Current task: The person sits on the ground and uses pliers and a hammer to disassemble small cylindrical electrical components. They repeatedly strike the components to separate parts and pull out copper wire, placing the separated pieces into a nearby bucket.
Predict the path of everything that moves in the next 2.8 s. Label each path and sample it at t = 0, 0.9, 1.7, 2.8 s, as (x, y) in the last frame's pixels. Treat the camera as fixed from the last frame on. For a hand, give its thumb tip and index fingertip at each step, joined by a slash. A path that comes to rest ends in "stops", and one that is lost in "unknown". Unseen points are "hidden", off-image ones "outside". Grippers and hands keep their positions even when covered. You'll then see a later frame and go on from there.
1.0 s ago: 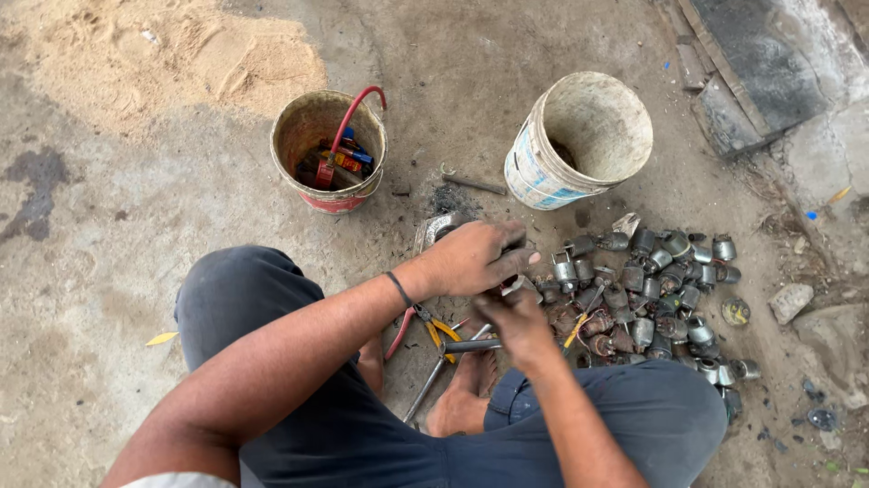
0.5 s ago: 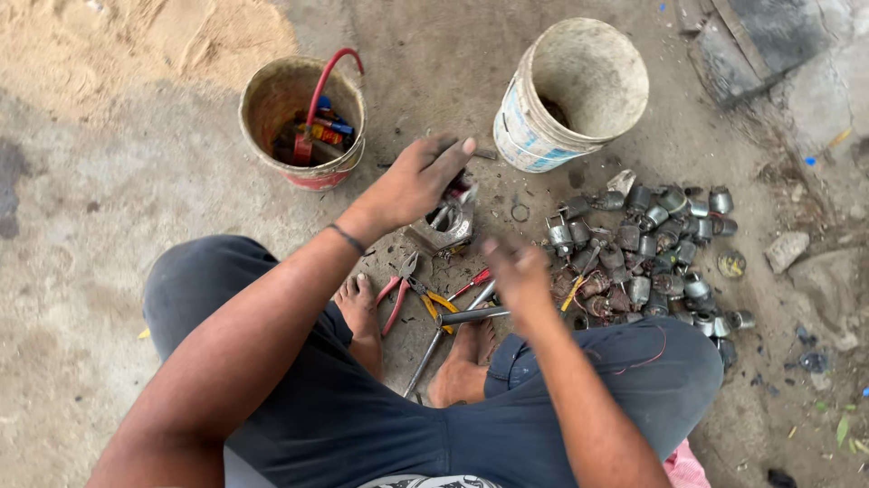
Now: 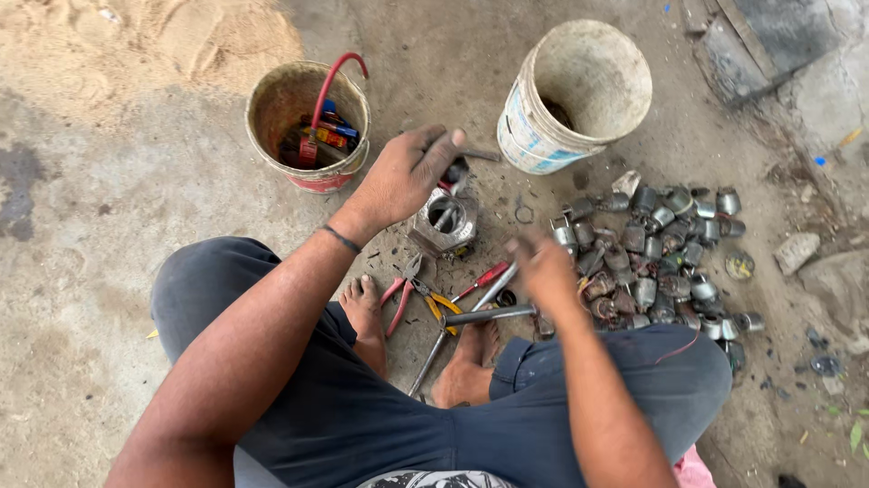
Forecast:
left hand: (457, 137)/(447, 155) (500, 187)/(473, 198) (497, 204)/(494, 204) (462, 146)/(452, 155)
right hand: (496, 251)/(504, 240) (544, 217)/(537, 237) (574, 217)/(568, 248) (471, 258)/(466, 250)

